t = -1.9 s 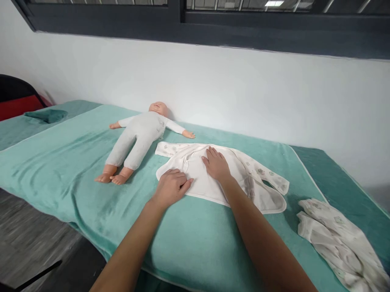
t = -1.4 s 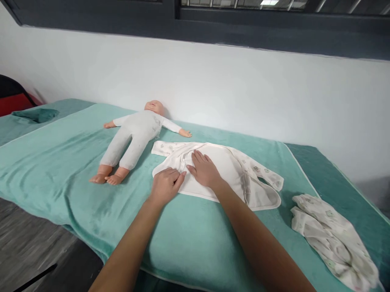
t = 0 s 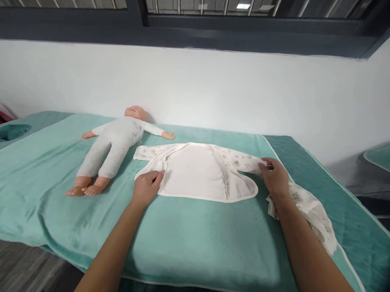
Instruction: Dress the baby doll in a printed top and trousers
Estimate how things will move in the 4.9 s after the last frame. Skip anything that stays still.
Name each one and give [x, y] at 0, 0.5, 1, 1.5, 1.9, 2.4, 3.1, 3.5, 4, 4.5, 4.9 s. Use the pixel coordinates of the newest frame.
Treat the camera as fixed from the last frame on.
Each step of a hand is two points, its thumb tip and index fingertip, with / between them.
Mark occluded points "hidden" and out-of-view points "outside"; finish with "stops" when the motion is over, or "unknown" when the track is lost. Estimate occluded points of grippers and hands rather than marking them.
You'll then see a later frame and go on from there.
left hand: [162, 172]/[154, 185] [162, 172]/[154, 185] [162, 170]/[153, 183] [162, 170]/[154, 183] [176, 176]/[171, 184] [242, 191]/[240, 183] [246, 203]/[241, 204] [244, 197]/[239, 202] [168, 163]/[172, 159] [159, 168]/[159, 165] [162, 177]/[164, 172]
right hand: [260, 164]/[261, 159] [243, 167]/[240, 163] [230, 171]/[222, 160] [238, 156]/[237, 157] [236, 163]/[233, 162] [237, 165]/[234, 161] [216, 167]/[216, 157] [208, 157]/[210, 149] [209, 157]/[209, 149] [192, 149]/[194, 141] [176, 143]/[174, 142]

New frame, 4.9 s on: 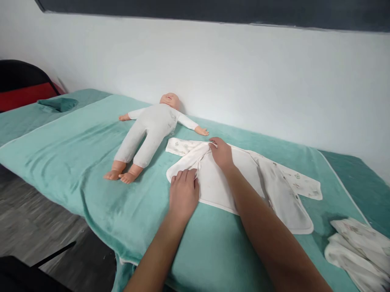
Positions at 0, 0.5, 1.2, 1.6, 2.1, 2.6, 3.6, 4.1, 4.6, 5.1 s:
baby doll with white cloth body: [156, 122] [156, 122] [156, 122] [156, 122] [156, 122] [156, 122] [158, 122] [217, 154] [242, 176] [236, 177]
left hand: [195, 179]/[197, 174] [196, 181]/[200, 180] [193, 177]/[197, 173] [193, 177]/[197, 174] [193, 177]/[197, 175] [192, 177]/[197, 173] [144, 120]/[151, 128] [206, 158]/[208, 156] [228, 181]/[228, 179] [217, 180]/[220, 174]
right hand: [211, 143]/[208, 140] [211, 141]/[210, 139] [198, 149]/[203, 140] [211, 145]/[217, 138] [224, 145]/[231, 139] [232, 145]/[237, 140] [166, 102]/[170, 107] [225, 120]/[227, 122] [246, 133]/[251, 119] [198, 151]/[200, 148]

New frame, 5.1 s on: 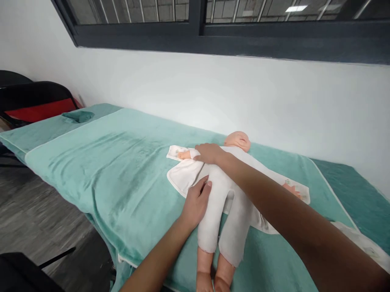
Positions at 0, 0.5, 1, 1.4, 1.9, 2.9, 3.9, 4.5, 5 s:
baby doll with white cloth body: [229, 180] [237, 182] [236, 182] [235, 182] [237, 176] [221, 175] stops
white printed baby top: [235, 188] [212, 184] [209, 182] [208, 177] [213, 176] [229, 177] [232, 179] stops
left hand: [209, 181]/[213, 176] [188, 160]/[188, 161] [201, 155]/[197, 159] [205, 159]/[201, 163] [202, 155]/[198, 161] [211, 171]/[212, 174] [187, 167]/[184, 161] [188, 165]/[188, 158] [195, 169]/[197, 170]
right hand: [195, 157]/[197, 154] [203, 157]/[209, 155] [205, 159]/[208, 158] [215, 152]/[212, 150] [264, 167]/[262, 164] [245, 169]/[244, 159] [245, 169]/[244, 159] [283, 168]/[281, 166] [279, 174]/[280, 173]

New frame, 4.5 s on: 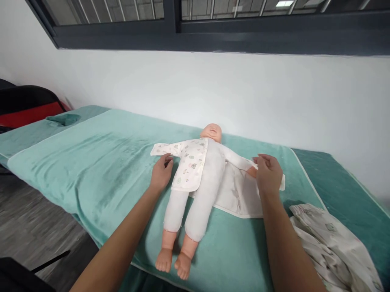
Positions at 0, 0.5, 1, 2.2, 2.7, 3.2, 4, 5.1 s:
white printed baby top: [210, 170] [210, 170] [210, 170] [221, 175] [219, 175] [219, 170] [209, 165] [207, 164]
left hand: [171, 160]/[171, 154] [177, 163]/[180, 164] [181, 159]/[184, 155] [242, 159]/[248, 157] [237, 155]/[242, 155] [237, 162]/[235, 153] [222, 159]/[231, 147] [204, 140]/[206, 139]
right hand: [258, 157]/[257, 155] [257, 163]/[258, 162] [275, 164]/[272, 160] [268, 155]/[259, 157] [265, 161]/[271, 169] [267, 152]/[255, 154] [201, 189]/[202, 162] [219, 201]/[227, 203]

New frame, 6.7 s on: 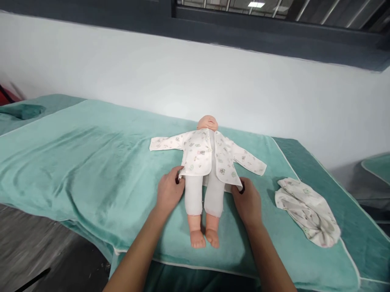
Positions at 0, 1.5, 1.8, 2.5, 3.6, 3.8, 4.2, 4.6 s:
baby doll with white cloth body: [207, 159] [207, 159] [207, 159] [207, 159] [207, 159] [207, 159] [213, 151] [214, 150]
white printed baby top: [210, 157] [208, 158] [208, 158] [207, 158] [208, 157] [209, 156] [215, 149] [216, 150]
left hand: [180, 177]/[183, 168] [159, 148]/[153, 142] [158, 149]/[155, 142] [152, 144]/[153, 142] [190, 150]/[187, 149] [192, 147]/[189, 146] [200, 141]/[196, 139] [197, 143]/[194, 141]
right hand: [235, 184]/[235, 178] [258, 160]/[259, 157] [259, 156]/[260, 153] [261, 157]/[266, 152] [230, 155]/[228, 160] [227, 155]/[227, 155] [231, 148]/[231, 144] [246, 145]/[243, 145]

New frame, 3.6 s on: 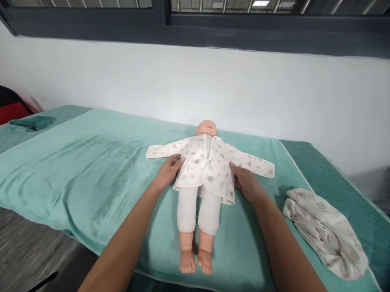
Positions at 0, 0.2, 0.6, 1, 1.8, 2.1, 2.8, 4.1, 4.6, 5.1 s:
baby doll with white cloth body: [204, 166] [204, 166] [211, 158] [211, 157] [211, 157] [211, 157] [211, 157] [211, 157] [211, 157] hidden
white printed baby top: [206, 165] [206, 164] [213, 157] [214, 157] [214, 156] [215, 158] [215, 158] [215, 158] hidden hidden
left hand: [185, 157]/[184, 156] [188, 154]/[186, 153] [197, 148]/[193, 145] [193, 150]/[191, 147] [190, 156]/[188, 154] [188, 165]/[186, 159] [191, 181]/[193, 177] unknown
right hand: [229, 163]/[227, 168] [225, 163]/[226, 163] [230, 155]/[231, 151] [248, 151]/[245, 151] [273, 164]/[285, 160] [270, 197]/[276, 183] unknown

